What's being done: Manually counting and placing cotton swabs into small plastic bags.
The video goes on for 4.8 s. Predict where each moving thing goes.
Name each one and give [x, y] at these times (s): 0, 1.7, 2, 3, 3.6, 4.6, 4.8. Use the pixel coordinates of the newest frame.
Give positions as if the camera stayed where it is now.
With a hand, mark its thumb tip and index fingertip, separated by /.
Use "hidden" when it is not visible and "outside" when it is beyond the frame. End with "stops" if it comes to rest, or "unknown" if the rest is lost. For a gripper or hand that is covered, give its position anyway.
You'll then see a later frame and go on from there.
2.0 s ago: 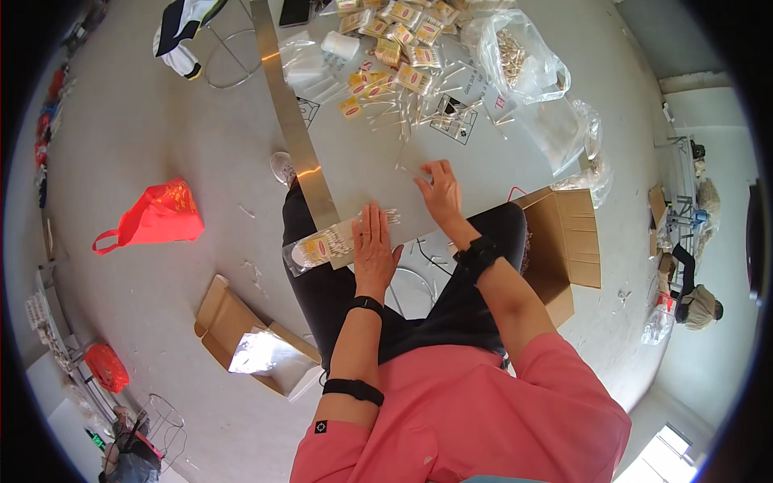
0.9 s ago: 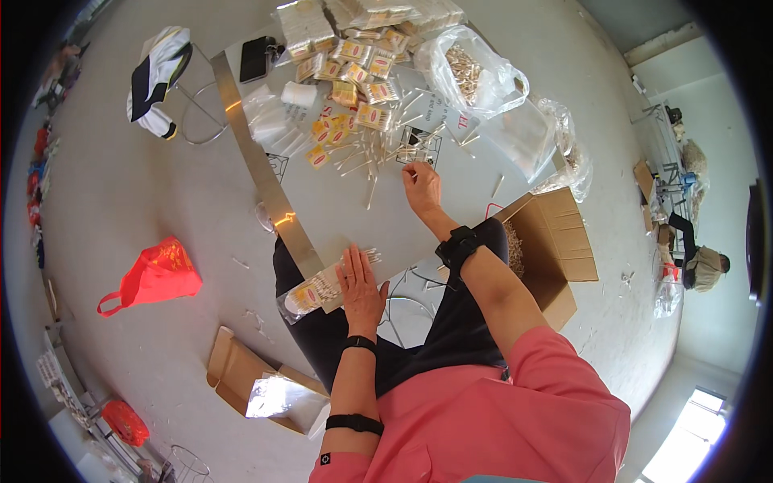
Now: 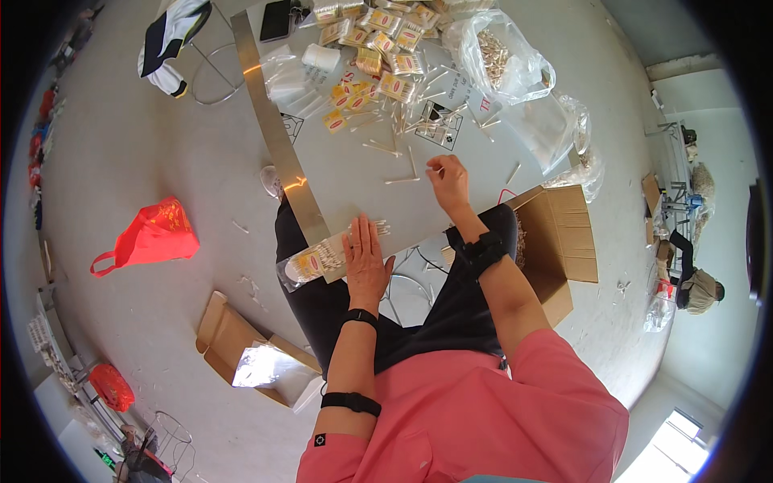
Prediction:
cotton swab: [382, 149] [382, 149] [379, 139] [390, 177] hidden [392, 187] [405, 216]
right hand: [426, 172]/[427, 166] [413, 141]/[411, 137] [391, 140]/[393, 140] [415, 149]/[417, 143] [392, 156]/[399, 154] [400, 196]/[400, 191] [411, 218]/[412, 213]

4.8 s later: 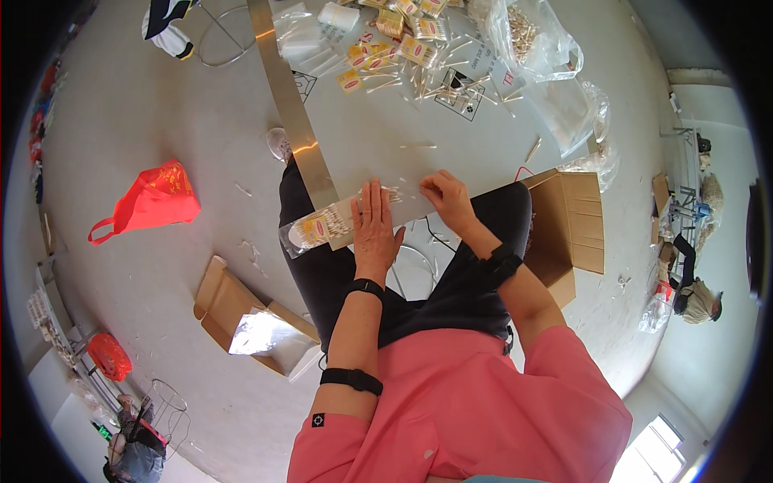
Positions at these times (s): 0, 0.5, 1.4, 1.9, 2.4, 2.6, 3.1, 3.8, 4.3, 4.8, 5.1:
cotton swab: hidden hidden hidden hidden [390, 106] [390, 106] [390, 106] [390, 106] [400, 137] [454, 140] [478, 148]
cotton swab: hidden hidden hidden [399, 98] [416, 154] [416, 154] [417, 145] hidden hidden hidden hidden
right hand: [423, 189]/[424, 184] [420, 193]/[424, 189] [400, 117]/[396, 113] [406, 101]/[405, 98] [441, 133]/[440, 128] [441, 145]/[443, 139] [424, 157]/[430, 150] [392, 149]/[393, 145] [397, 132]/[396, 131] [455, 142]/[449, 142] [475, 149]/[467, 152]

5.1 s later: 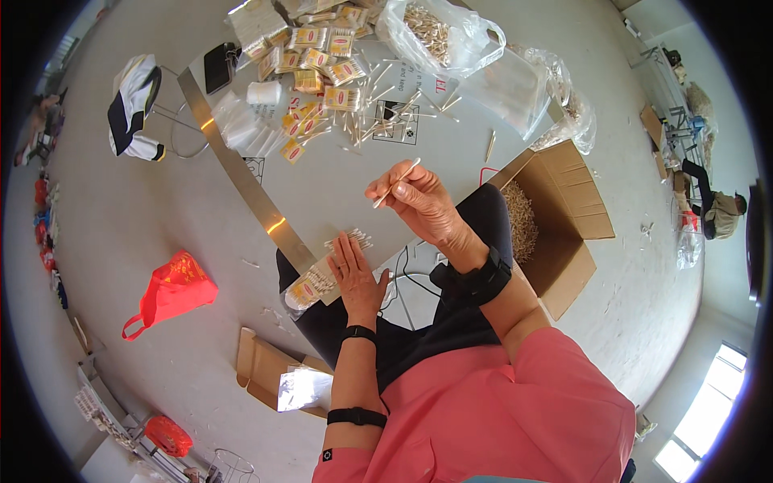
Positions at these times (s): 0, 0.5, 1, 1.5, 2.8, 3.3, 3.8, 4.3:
cotton swab: [396, 184] [400, 174] [423, 170] [436, 149] stops
right hand: [399, 183]/[393, 189] [397, 179]/[400, 179] [421, 170]/[419, 168] [379, 143]/[378, 141] [373, 139]/[376, 134] [384, 165]/[381, 164] [408, 172]/[405, 165] [383, 148]/[376, 146]

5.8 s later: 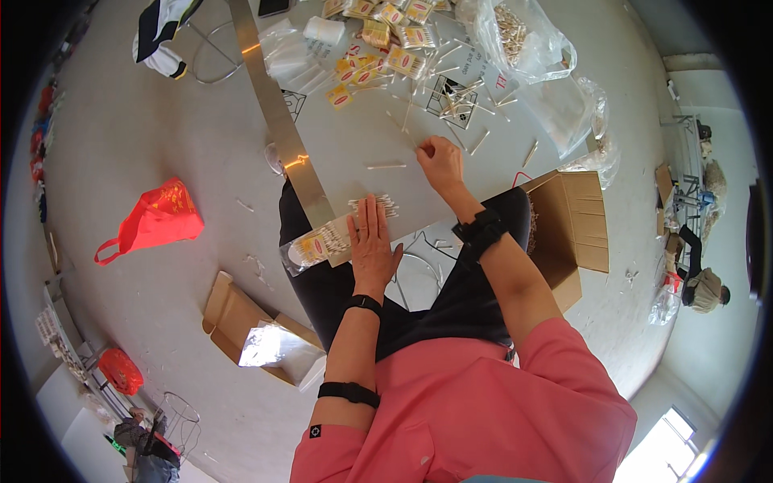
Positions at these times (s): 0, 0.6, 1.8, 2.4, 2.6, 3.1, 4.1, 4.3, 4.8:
cotton swab: hidden hidden [408, 130] [387, 169] [375, 184] [368, 190] hidden hidden hidden
right hand: [414, 152]/[422, 152] [410, 175]/[407, 167] [419, 135]/[421, 132] [394, 176]/[390, 173] [390, 179]/[387, 176] [398, 188]/[393, 184] [393, 190]/[385, 175] [389, 188]/[380, 175] [398, 186]/[387, 172]

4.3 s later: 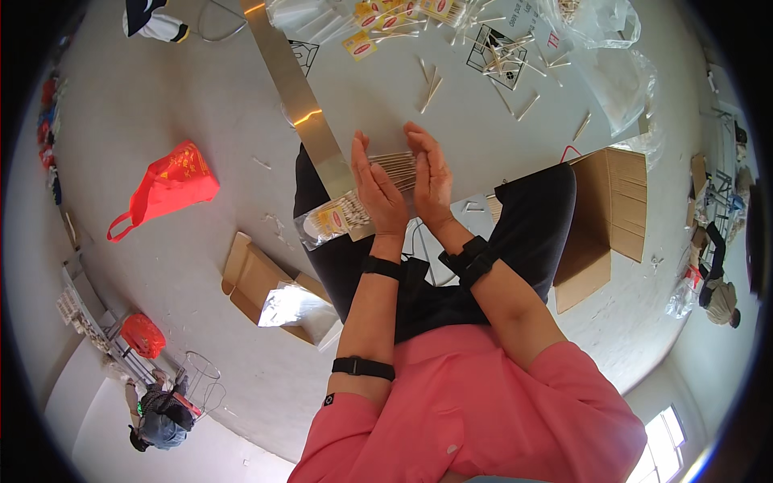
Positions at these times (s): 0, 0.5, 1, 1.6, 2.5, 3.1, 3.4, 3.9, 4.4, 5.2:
left hand: [374, 165]/[358, 137] [362, 169]/[344, 140] [374, 177]/[354, 149] [427, 194]/[390, 160] [423, 191]/[389, 155] unknown
right hand: [423, 152]/[413, 136] [434, 150]/[422, 133] [421, 155]/[409, 141] [449, 159]/[436, 144] [441, 160]/[428, 141] [418, 159]/[405, 140] [471, 165]/[458, 147] [462, 160]/[450, 145] [467, 161]/[453, 145] [452, 145]/[432, 127]

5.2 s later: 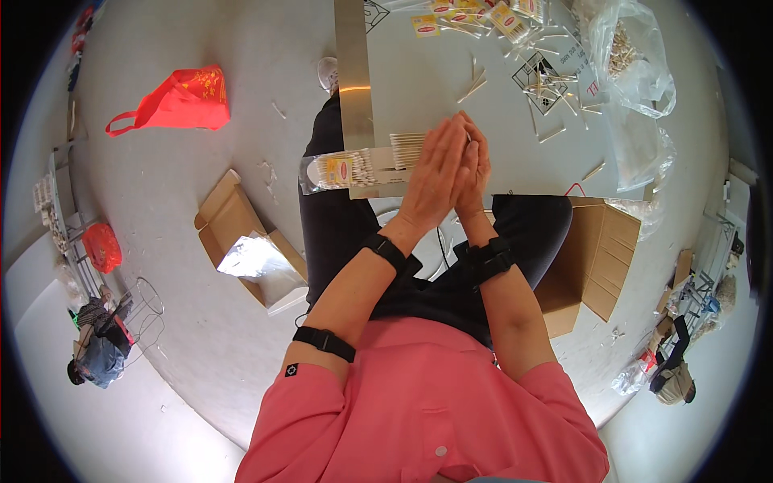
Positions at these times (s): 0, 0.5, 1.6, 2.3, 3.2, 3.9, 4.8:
small plastic swab bag with yellow label: [337, 170] [337, 170] [337, 170] hidden [352, 165] stops
bunch of cotton swabs: [413, 150] [404, 152] [399, 166] [394, 164] [381, 165] stops
left hand: [465, 169]/[462, 129] [446, 138]/[425, 101] [409, 166]/[390, 120] unknown
right hand: [475, 142]/[461, 122] [451, 132]/[435, 114] [420, 171]/[425, 140] [385, 181]/[382, 146] [383, 181]/[379, 142] [388, 179]/[381, 142] [410, 151]/[413, 123]

